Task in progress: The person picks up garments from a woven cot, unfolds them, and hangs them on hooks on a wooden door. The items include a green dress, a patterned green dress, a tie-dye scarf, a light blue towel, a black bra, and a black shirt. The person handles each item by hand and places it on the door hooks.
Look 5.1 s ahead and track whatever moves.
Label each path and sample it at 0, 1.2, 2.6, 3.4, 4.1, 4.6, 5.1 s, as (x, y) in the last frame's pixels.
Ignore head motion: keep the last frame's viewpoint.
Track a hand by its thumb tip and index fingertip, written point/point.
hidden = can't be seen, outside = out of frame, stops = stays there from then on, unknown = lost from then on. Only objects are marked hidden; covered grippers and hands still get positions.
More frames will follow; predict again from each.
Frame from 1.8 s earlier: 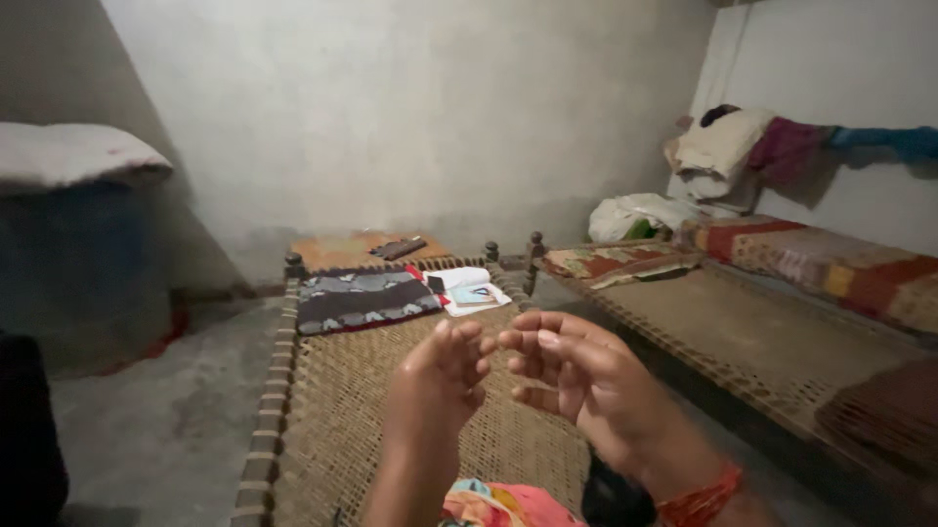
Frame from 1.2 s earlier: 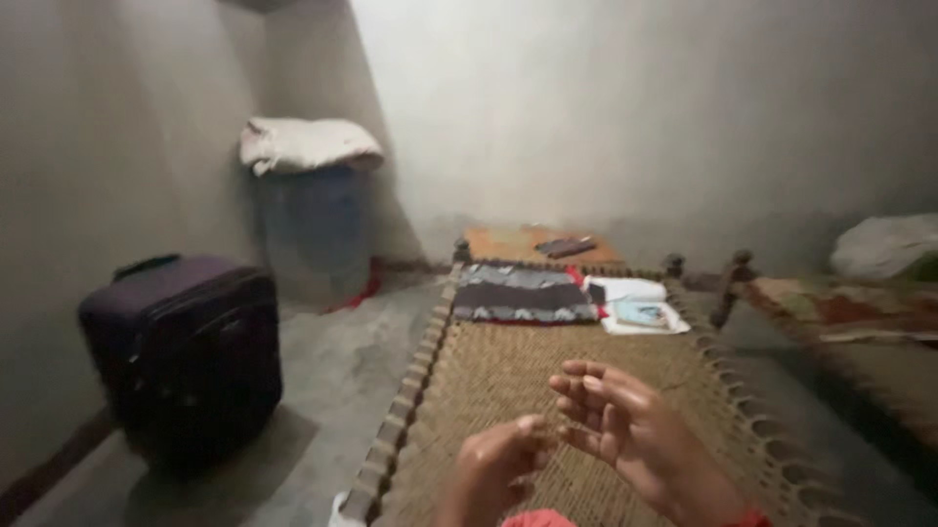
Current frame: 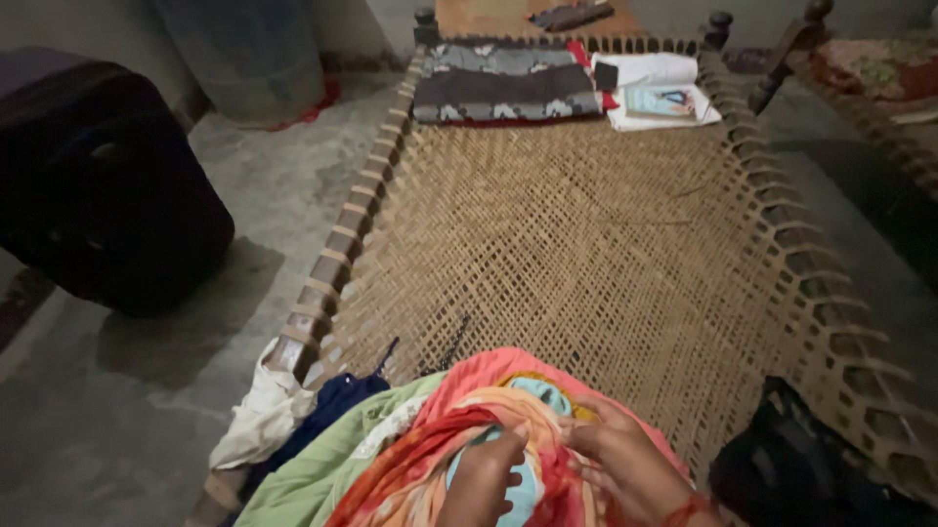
red and orange tie-dye scarf: (469, 436) (563, 383) (457, 426) hidden hidden hidden hidden
left hand: (519, 426)/(519, 442) (523, 439)/(500, 407) (473, 222)/(491, 209) unknown
right hand: (568, 428)/(568, 410) (602, 324)/(590, 333) (426, 475)/(421, 349) unknown

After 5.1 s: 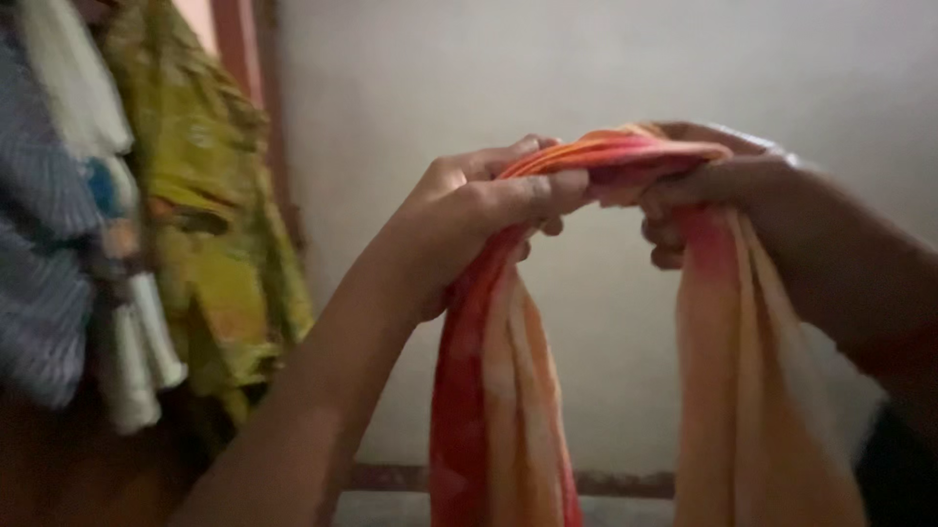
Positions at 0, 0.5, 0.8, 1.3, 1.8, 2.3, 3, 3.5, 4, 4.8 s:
red and orange tie-dye scarf: (616, 164) (505, 95) (427, 47) (273, 34) (258, 69) outside (149, 188) (180, 207) (204, 219) (149, 233)
left hand: (574, 186)/(572, 185) (449, 93)/(463, 128) (367, 50)/(376, 31) (234, 51)/(241, 28) (190, 63)/(195, 60) outside outside (163, 3)/outside (203, 75)/(169, 23) outside
right hand: (648, 193)/(594, 168) (546, 120)/(502, 108) (471, 80)/(407, 51) (321, 72)/(285, 23) (318, 99)/(270, 60) (254, 1)/outside (247, 28)/outside (213, 25)/outside (193, 99)/(183, 76) (223, 45)/outside

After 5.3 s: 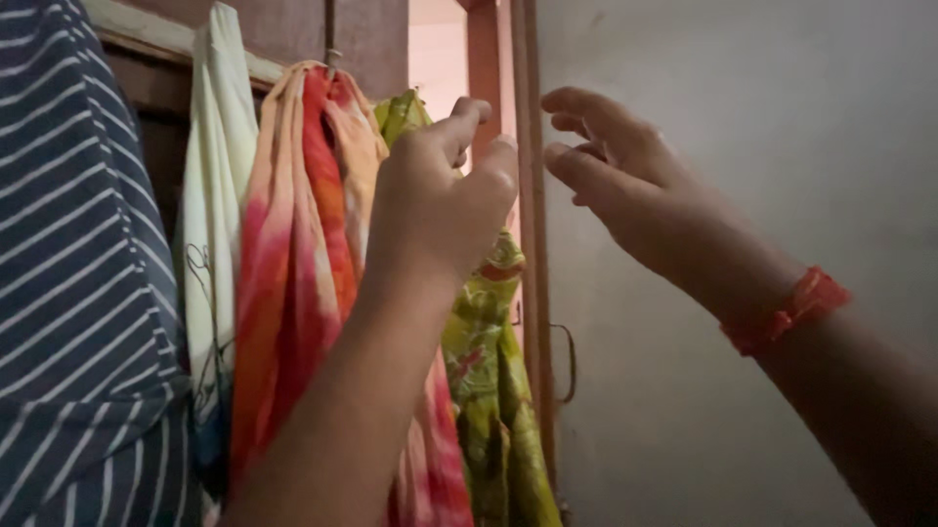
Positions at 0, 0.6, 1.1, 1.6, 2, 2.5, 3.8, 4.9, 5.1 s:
left hand: (510, 129)/(484, 80) (713, 163)/(703, 143) (792, 201)/(819, 206) (858, 189)/(907, 187) (858, 208)/(922, 201) (918, 266)/outside unknown
right hand: (551, 151)/(549, 101) (791, 152)/(755, 120) (863, 181)/(832, 161) (924, 166)/(906, 153) (907, 194)/(911, 183) outside unknown

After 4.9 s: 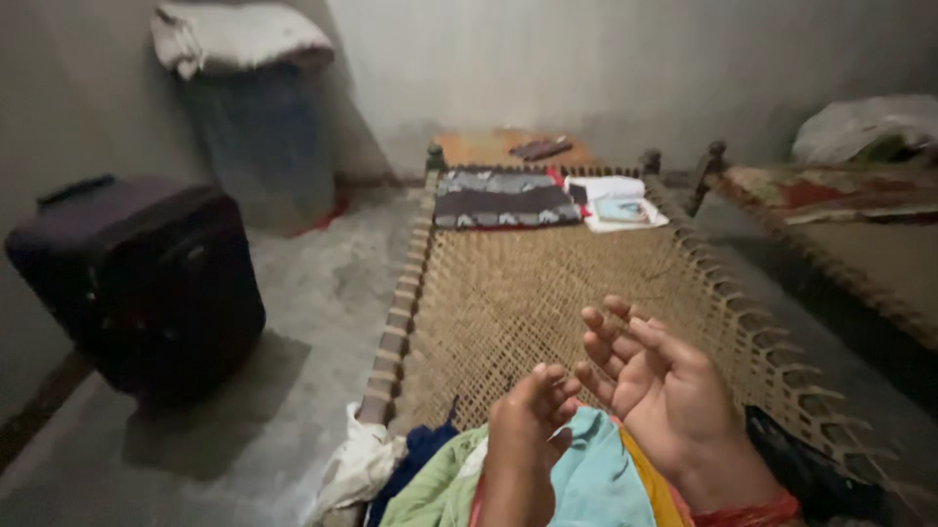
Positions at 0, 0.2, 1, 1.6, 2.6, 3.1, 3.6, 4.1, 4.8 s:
light blue towel: (598, 476) (598, 476) (598, 476) (588, 519) (571, 396) (543, 392) (375, 390) (54, 505) outside
left hand: (539, 371)/(560, 374) (552, 394)/(565, 398) (567, 508)/outside outside (559, 307)/(569, 301) (537, 465)/(518, 444) (225, 265)/(268, 299) (25, 210)/(113, 186) outside
right hand: (643, 324)/(614, 306) (629, 344)/(604, 330) (599, 498)/(596, 488) outside (554, 381)/(545, 368) (607, 208)/(564, 209) (522, 193)/(484, 201) (138, 260)/(134, 233) outside

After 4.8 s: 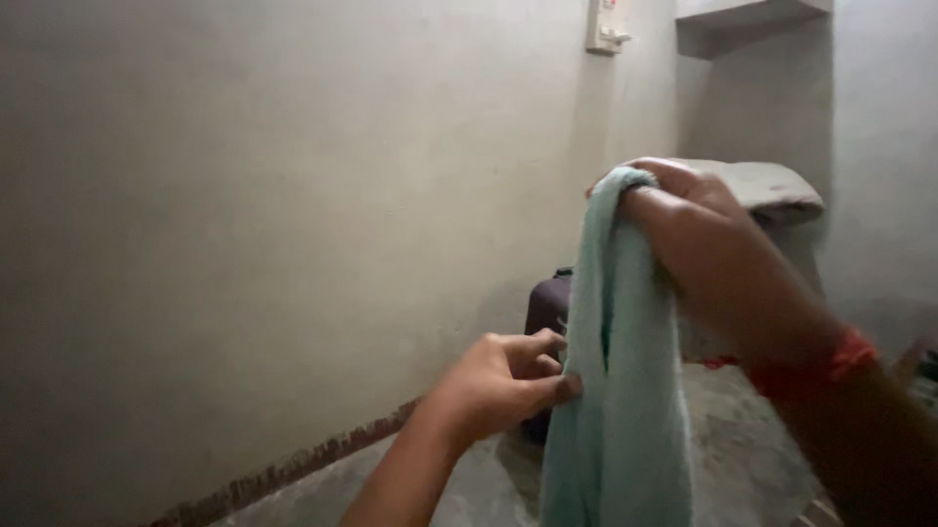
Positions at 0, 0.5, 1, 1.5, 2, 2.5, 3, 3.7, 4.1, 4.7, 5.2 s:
light blue towel: (619, 359) (567, 368) (516, 400) (338, 476) hidden hidden hidden hidden hidden hidden hidden
left hand: (572, 385)/(561, 350) (519, 374)/(496, 338) (453, 308)/(420, 288) outside unknown
right hand: (641, 200)/(607, 223) (591, 189)/(560, 209) (460, 214)/(438, 203) (316, 212)/(289, 192) unknown

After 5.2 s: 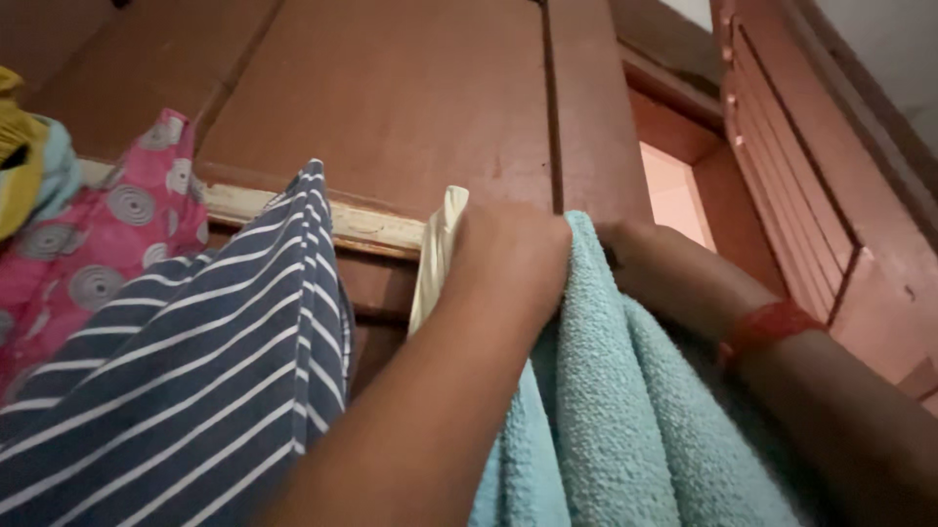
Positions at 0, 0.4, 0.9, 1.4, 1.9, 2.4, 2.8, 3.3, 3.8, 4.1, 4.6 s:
light blue towel: (623, 395) (553, 353) (587, 434) outside outside outside outside outside outside hidden hidden
left hand: (535, 245)/(536, 250) (462, 283)/(465, 288) (505, 285)/(507, 278) (565, 300)/(562, 282) (578, 294)/(572, 226) (615, 305)/(610, 225) (665, 340)/(713, 293) (847, 251)/(900, 218) outside outside unknown
right hand: (599, 264)/(586, 257) (565, 235)/(561, 226) (524, 243)/(529, 234) (607, 268)/(635, 222) (616, 246)/(646, 184) (717, 272)/(712, 214) (841, 313)/(814, 242) outside outside outside unknown

